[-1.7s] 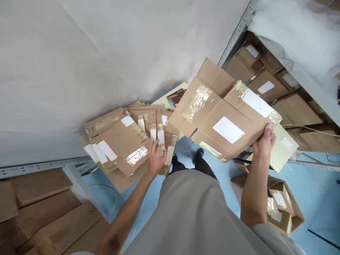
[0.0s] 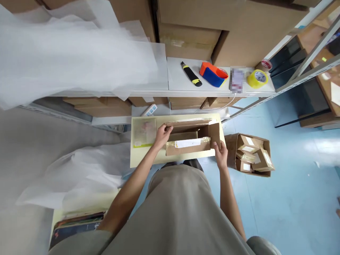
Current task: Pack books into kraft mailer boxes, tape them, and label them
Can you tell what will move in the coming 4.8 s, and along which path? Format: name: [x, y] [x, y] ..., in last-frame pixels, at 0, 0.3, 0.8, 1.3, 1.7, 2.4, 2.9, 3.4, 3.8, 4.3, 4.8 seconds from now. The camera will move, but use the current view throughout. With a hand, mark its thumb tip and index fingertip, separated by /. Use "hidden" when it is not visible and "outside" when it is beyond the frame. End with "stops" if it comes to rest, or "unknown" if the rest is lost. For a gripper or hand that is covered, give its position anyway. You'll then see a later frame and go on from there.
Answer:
left hand: [173, 126]/[171, 128] [170, 134]/[165, 128] [174, 152]/[169, 148] [184, 153]/[176, 143] [188, 146]/[172, 126] [190, 149]/[174, 121] [186, 141]/[178, 125] [179, 138]/[173, 131] [177, 133]/[173, 127] [176, 131]/[174, 125] [200, 91]/[202, 85]
right hand: [215, 142]/[214, 141] [216, 135]/[214, 134] [221, 129]/[219, 134] [219, 130]/[216, 130] [220, 132]/[216, 134] [213, 136]/[207, 135] [214, 126]/[209, 125] [208, 128]/[207, 125] [209, 128]/[209, 126] [209, 128]/[209, 125] [221, 89]/[222, 81]

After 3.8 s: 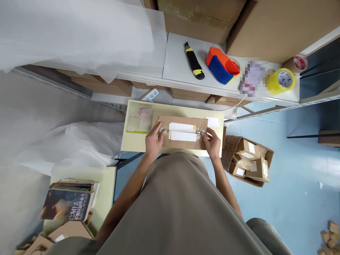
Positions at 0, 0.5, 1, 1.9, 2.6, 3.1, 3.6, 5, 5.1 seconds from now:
orange and blue tape dispenser: [223, 66] [223, 66] [223, 66] [192, 106] [164, 129] [156, 137] [170, 148] [156, 127] [153, 127]
left hand: [165, 131]/[163, 122] [165, 128]/[165, 120] [192, 91]/[197, 83] [179, 125]/[181, 124] [136, 123]/[142, 114] [129, 120]/[136, 123] [132, 120]/[138, 124] [160, 131]/[156, 123] [163, 134]/[156, 121]
right hand: [202, 133]/[205, 128] [202, 132]/[204, 127] [222, 92]/[228, 80] [189, 117]/[191, 110] [158, 138]/[168, 133] [150, 145]/[164, 138] [164, 151]/[178, 152] [144, 128]/[167, 129] [141, 128]/[164, 129]

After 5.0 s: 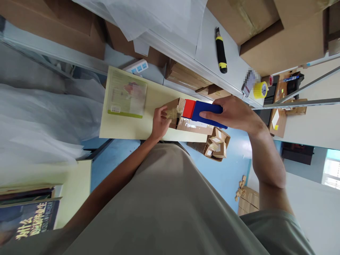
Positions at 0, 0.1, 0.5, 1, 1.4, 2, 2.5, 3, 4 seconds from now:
kraft mailer box with white labels: [190, 118] [190, 118] [191, 119] [192, 118] [192, 121] [193, 120] [190, 120] [184, 120] [183, 119]
orange and blue tape dispenser: [204, 113] [203, 113] [200, 115] [214, 121] [206, 123] [206, 122] [207, 121] [235, 124] [214, 124]
left hand: [173, 116]/[168, 107] [181, 120]/[173, 105] [180, 119]/[179, 108] [177, 121]/[180, 109] [179, 124]/[177, 109] [183, 114]/[178, 114] [179, 113]/[177, 113] [171, 113]/[169, 113] [172, 112]/[170, 112]
right hand: [199, 112]/[212, 116] [197, 112]/[211, 116] [195, 115]/[209, 118] [209, 122]/[221, 126] [203, 123]/[210, 124] [205, 124]/[207, 122] [206, 122]/[207, 121] [236, 125]/[236, 127] [214, 126]/[215, 125]

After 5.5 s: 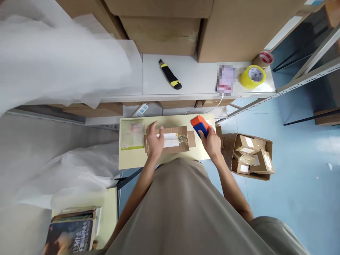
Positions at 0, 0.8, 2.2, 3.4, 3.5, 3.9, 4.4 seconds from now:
orange and blue tape dispenser: [201, 127] [198, 76] stops
left hand: [161, 127]/[160, 121] [158, 131]/[158, 125] [147, 151]/[150, 149] [149, 149]/[145, 141] [157, 144]/[157, 138] [172, 141]/[170, 137] [175, 157]/[174, 155]
right hand: [201, 131]/[206, 130] [195, 106]/[198, 95] [183, 145]/[187, 147] [194, 135]/[195, 132] [191, 134]/[190, 131] [183, 132]/[182, 134] [179, 129]/[176, 128]

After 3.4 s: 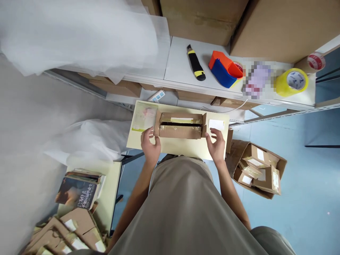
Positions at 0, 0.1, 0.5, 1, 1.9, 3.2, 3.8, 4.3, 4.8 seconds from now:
kraft mailer box with white labels: [181, 125] [182, 126] [180, 127] [180, 130] [183, 129] [195, 128] [195, 128] [184, 126] [181, 124]
green book in white foam wrap: [144, 118] [144, 118] [144, 118] [144, 118] [144, 118] [140, 119] [141, 123] [169, 107] [185, 123]
left hand: [157, 135]/[155, 127] [166, 132]/[168, 127] [181, 133]/[179, 129] [181, 149]/[179, 147] [164, 139]/[171, 134] [137, 120]/[138, 123] [127, 122]/[134, 118] [161, 114]/[158, 107] [179, 125]/[182, 124]
right hand: [205, 133]/[207, 130] [202, 131]/[202, 127] [194, 127]/[192, 129] [191, 123]/[188, 121] [194, 118]/[194, 112] [133, 119]/[137, 119] [144, 132]/[148, 131] [186, 127]/[190, 119] [200, 130]/[205, 121]

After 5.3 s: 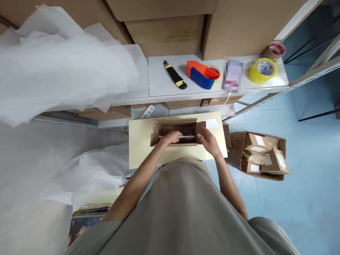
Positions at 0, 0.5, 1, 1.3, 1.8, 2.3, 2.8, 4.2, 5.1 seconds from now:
orange and blue tape dispenser: [203, 74] [203, 74] [203, 74] [203, 74] [203, 74] [203, 74] [203, 74] [194, 95] [166, 146]
green book in white foam wrap: [182, 137] [174, 134] [174, 134] [174, 134] hidden hidden hidden hidden hidden
left hand: [177, 141]/[182, 140] [166, 144]/[157, 128] [176, 150]/[171, 132] [173, 139]/[160, 121] [166, 132]/[165, 129] [162, 136]/[162, 132] [163, 139]/[162, 136] [181, 123]/[182, 120] [144, 142]/[151, 139]
right hand: [197, 134]/[200, 126] [202, 131]/[202, 128] [185, 134]/[185, 131] [189, 134]/[189, 132] [190, 132]/[193, 126] [192, 133]/[192, 129] [193, 137]/[193, 134] [192, 103]/[197, 95] [163, 154]/[172, 146]

